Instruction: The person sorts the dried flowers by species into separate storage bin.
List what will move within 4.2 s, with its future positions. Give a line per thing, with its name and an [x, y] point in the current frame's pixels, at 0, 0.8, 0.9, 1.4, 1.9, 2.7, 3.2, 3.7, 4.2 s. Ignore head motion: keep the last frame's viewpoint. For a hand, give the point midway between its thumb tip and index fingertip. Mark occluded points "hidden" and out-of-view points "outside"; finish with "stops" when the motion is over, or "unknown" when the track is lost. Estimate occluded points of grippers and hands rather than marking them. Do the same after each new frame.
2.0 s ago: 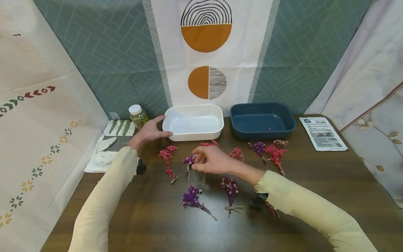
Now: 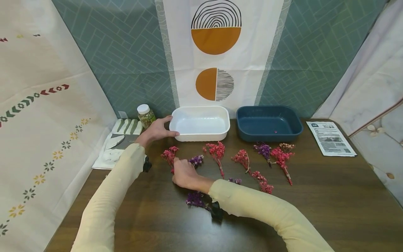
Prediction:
red dried flower bunch: [171, 160] [170, 161] [170, 161] [173, 163] [179, 160] [189, 148] [194, 134] [195, 127] [194, 124]
right hand: [173, 170] [173, 171] [174, 172] [177, 174] [185, 171] [195, 157] [199, 145] [200, 136] [200, 132]

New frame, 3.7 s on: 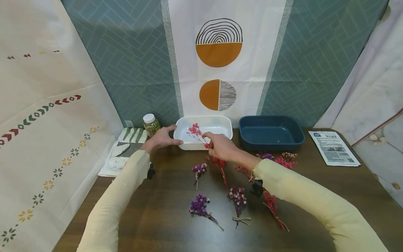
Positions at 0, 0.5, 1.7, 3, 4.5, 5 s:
right hand: [204, 144] [203, 139] [201, 133] [202, 136] [218, 155] [220, 163]

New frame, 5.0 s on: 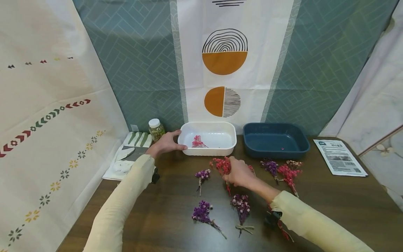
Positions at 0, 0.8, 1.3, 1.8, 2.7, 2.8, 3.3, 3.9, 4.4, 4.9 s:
red dried flower bunch: [223, 168] [222, 168] [222, 168] [222, 168] [220, 166] [220, 166] [219, 165] [217, 161] [217, 152] [215, 142]
right hand: [223, 169] [223, 172] [224, 173] [224, 172] [223, 169] [223, 169] [221, 168] [219, 164] [220, 157] [219, 146]

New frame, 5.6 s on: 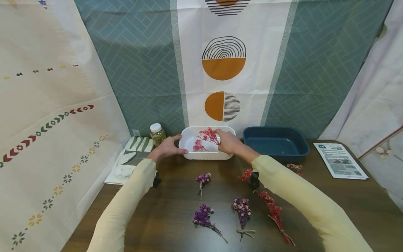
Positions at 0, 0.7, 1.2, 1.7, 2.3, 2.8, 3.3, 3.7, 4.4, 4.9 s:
red dried flower bunch: [210, 137] [207, 136] [207, 138] [208, 146] stops
right hand: [215, 139] [212, 139] [211, 140] [215, 139] [238, 152] [250, 177] [250, 180] [249, 180] [248, 176] [246, 169]

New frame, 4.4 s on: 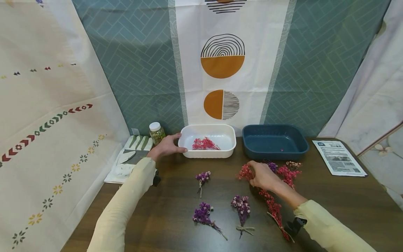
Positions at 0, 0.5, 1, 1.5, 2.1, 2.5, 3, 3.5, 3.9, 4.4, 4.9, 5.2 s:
small red dried flower bunch: [247, 173] [246, 167] [238, 152] [230, 141] [220, 136] [218, 137] [219, 142] stops
right hand: [247, 174] [246, 168] [238, 153] [230, 142] [221, 136] [218, 137] [219, 137] [233, 137] [255, 159] [272, 187] [280, 209] [279, 216]

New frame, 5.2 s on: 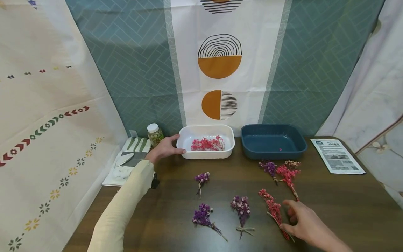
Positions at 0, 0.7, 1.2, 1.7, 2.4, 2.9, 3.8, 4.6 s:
long red dried flower bunch: [274, 208] [272, 208] [271, 208] [270, 203] [261, 181] [246, 161] [216, 142] [204, 142]
right hand: [279, 215] [276, 219] [276, 221] [275, 216] [265, 190] [250, 169] [220, 147] [206, 144]

